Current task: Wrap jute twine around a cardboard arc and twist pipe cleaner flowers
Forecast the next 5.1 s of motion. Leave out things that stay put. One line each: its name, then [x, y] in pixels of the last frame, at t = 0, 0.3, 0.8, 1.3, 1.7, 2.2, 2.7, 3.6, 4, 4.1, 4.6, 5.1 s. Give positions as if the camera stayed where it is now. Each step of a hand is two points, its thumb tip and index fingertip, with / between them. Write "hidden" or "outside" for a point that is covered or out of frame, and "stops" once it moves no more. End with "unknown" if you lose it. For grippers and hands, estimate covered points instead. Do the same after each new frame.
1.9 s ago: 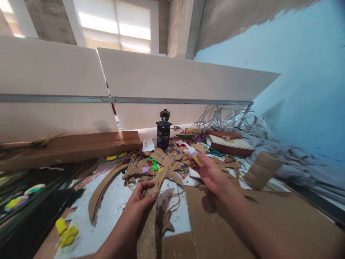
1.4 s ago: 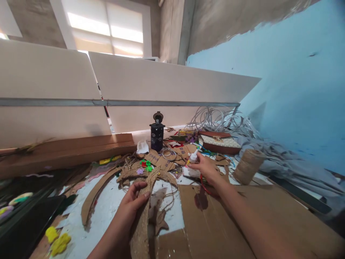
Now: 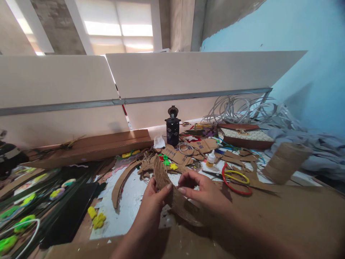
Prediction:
jute-wrapped cardboard arc: [174, 198] [170, 191] [169, 188] [168, 186] [168, 186] [168, 185] [168, 184] [168, 186] [169, 187] [169, 187] [169, 187] [171, 190]
left hand: [174, 184]/[168, 176] [174, 182]/[169, 173] [175, 184]/[172, 181] [177, 182]/[171, 179] [176, 183]/[170, 179] [175, 181]/[170, 178] [175, 181]/[170, 179] [172, 181]/[170, 180] [176, 183]/[174, 183] [176, 183]/[174, 183] [173, 182]/[172, 179] [175, 182]/[174, 182]
right hand: [179, 190]/[180, 185] [184, 192]/[179, 183] [187, 189]/[176, 183] [186, 188]/[173, 183] [185, 188]/[172, 182] [185, 187]/[173, 179] [186, 187]/[175, 181] [182, 183]/[176, 183] [178, 185]/[178, 186] [178, 185]/[178, 187] [175, 183]/[175, 185] [173, 180]/[172, 179]

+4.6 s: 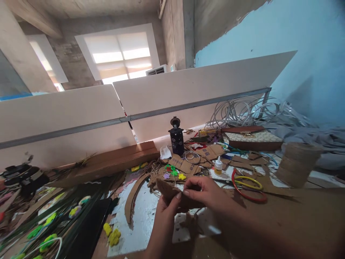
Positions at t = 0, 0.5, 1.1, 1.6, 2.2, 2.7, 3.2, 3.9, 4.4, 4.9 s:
jute-wrapped cardboard arc: [179, 198] [181, 201] [182, 200] [184, 203] [183, 204] [184, 204] [184, 203] [185, 202] [185, 203] [187, 210]
right hand: [185, 193]/[185, 195] [182, 191]/[181, 189] [182, 188]/[182, 189] [182, 186]/[181, 187] [183, 187]/[181, 188] [181, 189]/[179, 188] [181, 190]/[181, 188] [182, 188]/[181, 186] [184, 194]/[184, 191] [181, 194]/[182, 189]

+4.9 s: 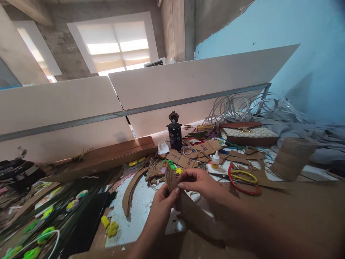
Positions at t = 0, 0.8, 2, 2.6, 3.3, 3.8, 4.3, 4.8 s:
jute-wrapped cardboard arc: [183, 203] [180, 210] stops
left hand: [181, 187]/[181, 183] [183, 189]/[181, 184] [183, 190]/[182, 183] [183, 191]/[183, 183] [183, 191]/[183, 184] [183, 191]/[183, 185] [181, 188]/[180, 182] [178, 184]/[177, 177]
right hand: [178, 187]/[179, 183] [178, 184]/[179, 183] [178, 185]/[182, 184] [178, 185]/[182, 185] [178, 184]/[182, 187] [177, 181]/[181, 186] [178, 180]/[180, 186] [176, 189]/[181, 192]

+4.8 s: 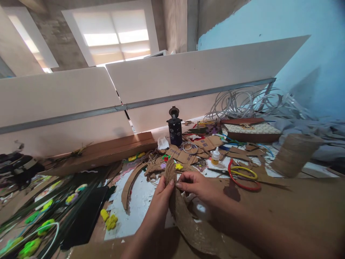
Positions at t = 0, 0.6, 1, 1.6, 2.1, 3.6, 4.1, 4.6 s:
jute-wrapped cardboard arc: [178, 207] [178, 208] [176, 203] [176, 199] [175, 198] [173, 199] [173, 198] [178, 199]
left hand: [177, 179]/[176, 173] [174, 178]/[174, 171] [170, 176]/[169, 170] [174, 181]/[171, 175] [171, 176]/[168, 176] [168, 178]/[166, 171] [167, 177]/[167, 175] [173, 179]/[172, 177]
right hand: [175, 185]/[180, 187] [174, 190]/[180, 192] [175, 190]/[179, 195] [181, 196]/[187, 199] [183, 197]/[187, 202] [183, 198]/[187, 203] [183, 197]/[187, 202] [180, 189]/[186, 197]

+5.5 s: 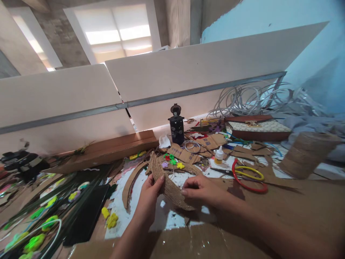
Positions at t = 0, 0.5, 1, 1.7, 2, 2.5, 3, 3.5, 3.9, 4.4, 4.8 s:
jute-wrapped cardboard arc: [170, 189] [169, 188] [168, 188] [173, 184] [170, 181] [171, 178] [172, 179] [172, 176] [173, 180] [172, 177] [173, 176]
left hand: [167, 175]/[166, 172] [169, 176]/[169, 175] [168, 176]/[169, 175] [173, 181]/[174, 181] [169, 181]/[166, 187] [160, 173]/[157, 180] [166, 178]/[166, 182] [164, 174]/[165, 179] [168, 176]/[167, 182] [164, 174]/[162, 181] [165, 174]/[163, 180]
right hand: [181, 194]/[187, 197] [181, 185]/[191, 193] [184, 194]/[188, 193] [187, 167]/[184, 168] [190, 165]/[189, 167] [189, 168]/[188, 172] [186, 172]/[186, 176] [188, 169]/[186, 172] [187, 173]/[186, 176] [188, 171]/[187, 173] [188, 169]/[189, 172]

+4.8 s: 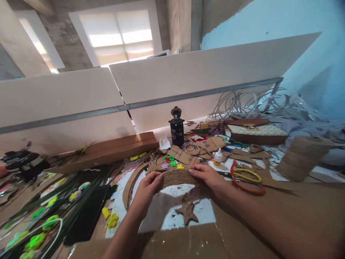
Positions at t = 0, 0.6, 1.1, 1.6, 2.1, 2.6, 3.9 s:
jute-wrapped cardboard arc: [174, 177] [175, 174] [175, 168] [191, 191] [208, 226] [198, 199] [190, 200]
left hand: [165, 174]/[163, 181] [163, 174]/[161, 180] [162, 176]/[159, 175] [174, 209]/[169, 200] [187, 226]/[183, 217] [186, 228]/[183, 222] [168, 215]/[164, 200]
right hand: [188, 170]/[188, 174] [187, 170]/[188, 173] [191, 168]/[190, 168] [216, 198]/[208, 189] [224, 200]/[220, 196] [224, 193]/[215, 187] [226, 192]/[217, 190]

